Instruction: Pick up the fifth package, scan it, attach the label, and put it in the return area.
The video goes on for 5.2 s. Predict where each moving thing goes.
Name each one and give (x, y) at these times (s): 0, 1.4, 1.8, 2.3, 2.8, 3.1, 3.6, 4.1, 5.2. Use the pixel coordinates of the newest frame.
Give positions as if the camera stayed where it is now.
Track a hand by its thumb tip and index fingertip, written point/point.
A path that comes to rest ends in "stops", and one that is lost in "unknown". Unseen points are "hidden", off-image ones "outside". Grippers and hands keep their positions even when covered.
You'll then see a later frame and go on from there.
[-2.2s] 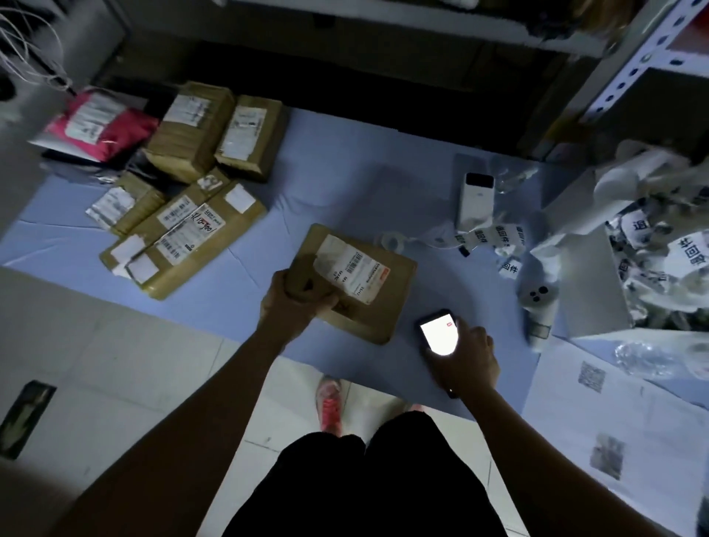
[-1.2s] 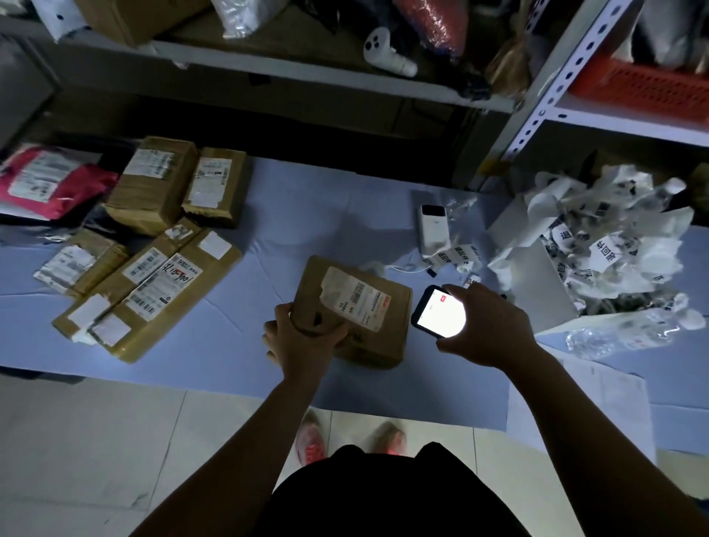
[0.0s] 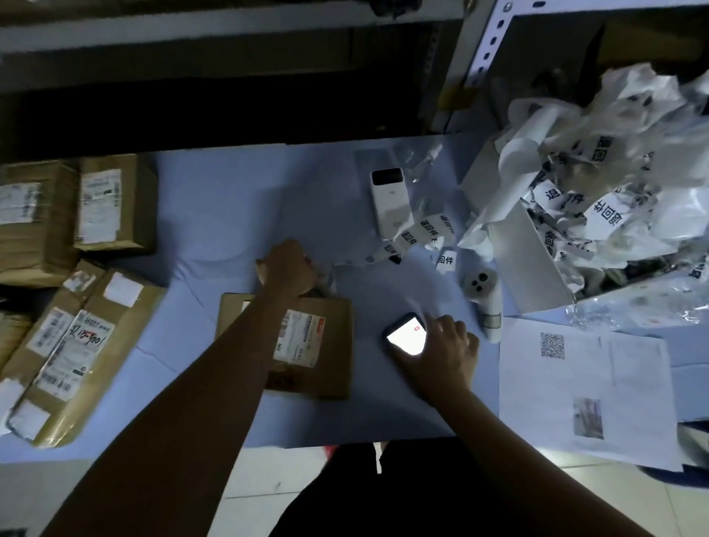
white strip of printed labels: (399, 244) (348, 268) (381, 271) (391, 260) (395, 267) (410, 266) (404, 267) (398, 250) (390, 254)
small white return sticker: hidden (360, 191) (374, 255) (403, 233) (409, 235) (417, 222) (416, 230) (349, 211) (228, 343)
small white return sticker: hidden (362, 238) hidden hidden hidden hidden hidden (382, 212) hidden
left hand: (316, 266)/(304, 262) (328, 231)/(329, 204) (378, 264)/(386, 227) (379, 261)/(372, 229) (400, 233)/(397, 215) (416, 237)/(413, 203) (412, 240)/(419, 222) (340, 211)/(348, 212) (211, 336)/(209, 334)
right hand: (390, 342)/(425, 316) (367, 274)/(358, 278) (387, 278)/(369, 278) (404, 255)/(390, 246) (412, 247)/(408, 235) (434, 235)/(420, 221) (424, 235)/(422, 232) (426, 241)/(422, 241) (235, 345)/(248, 327)

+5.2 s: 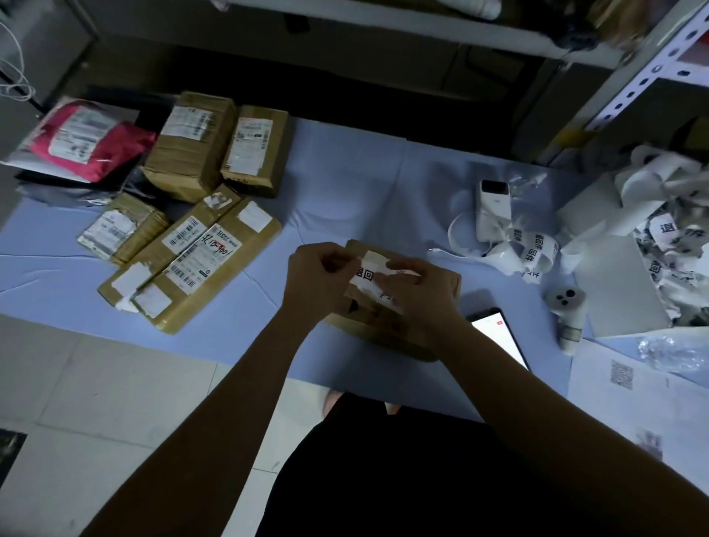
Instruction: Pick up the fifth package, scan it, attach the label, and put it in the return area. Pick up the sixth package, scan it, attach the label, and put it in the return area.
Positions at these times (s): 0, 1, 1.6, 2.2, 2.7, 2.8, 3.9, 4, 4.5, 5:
squarish cardboard box: (390, 301) (389, 296) (362, 303) outside outside outside (42, 261) (59, 266) (84, 283) (84, 283)
small white return sticker: (368, 273) (360, 279) (313, 295) outside outside outside (19, 254) (36, 258) (54, 270) (54, 270)
left hand: (356, 263)/(356, 261) (356, 266)/(340, 263) (334, 329)/(294, 278) outside outside outside (7, 266)/(17, 247) (26, 269)/(35, 252) (33, 280)/(38, 257) outside
right hand: (373, 276)/(385, 266) (390, 295)/(402, 279) (385, 310)/(408, 292) outside/(29, 369) outside outside (33, 270)/(61, 268) (47, 275)/(75, 271) (61, 292)/(85, 278) outside

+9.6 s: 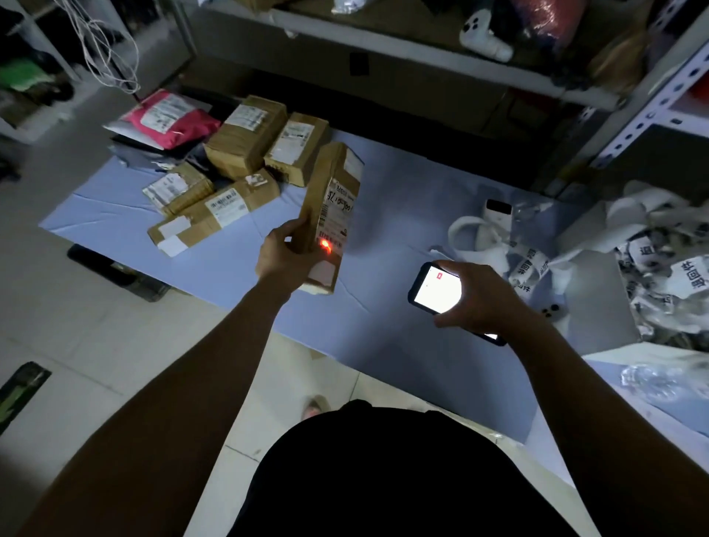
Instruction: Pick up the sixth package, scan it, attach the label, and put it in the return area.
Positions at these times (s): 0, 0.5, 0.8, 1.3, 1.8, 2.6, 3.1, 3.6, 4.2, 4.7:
long flat cardboard box with red writing: (330, 218) (362, 257) (390, 260) (400, 255) stops
black handheld phone scanner: (456, 302) (461, 333) (474, 353) (479, 349) stops
white strip of printed labels: (496, 252) (496, 252) (496, 252) (496, 252) (483, 259) (474, 279) (473, 280) (479, 261) (500, 273) (500, 273)
small white return sticker: hidden hidden hidden hidden hidden (476, 249) (480, 249) (474, 198) (447, 209) (402, 247)
left hand: (329, 247)/(306, 216) (357, 275)/(347, 251) (384, 285)/(374, 259) (386, 275)/(370, 258) (447, 248)/(452, 240) (475, 264)/(475, 249) (473, 251)/(473, 255) (463, 196)/(463, 205) (446, 212)/(434, 195) (397, 237)/(395, 236)
right hand: (434, 321)/(430, 270) (433, 333)/(457, 310) (449, 350)/(476, 319) (474, 276)/(474, 247) (476, 257)/(475, 252) (472, 283)/(481, 262) (485, 259)/(480, 251) (507, 249)/(506, 242) (456, 207)/(465, 199) (413, 247)/(422, 237)

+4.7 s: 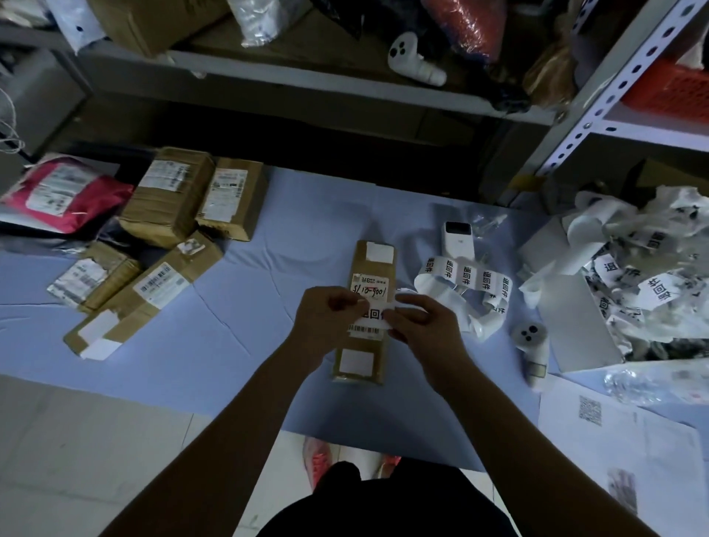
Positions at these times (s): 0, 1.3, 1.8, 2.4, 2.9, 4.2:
long flat cardboard box with red writing: (368, 312) (369, 314) (279, 300) outside outside (72, 294)
small white return sticker: (373, 314) (357, 340) (271, 345) outside outside outside
left hand: (366, 304)/(363, 303) (349, 332)/(347, 317) (250, 333)/(243, 315) outside outside outside/(5, 287)
right hand: (385, 313)/(393, 298) (373, 340)/(379, 323) (288, 335)/(295, 306) outside outside outside/(18, 291)

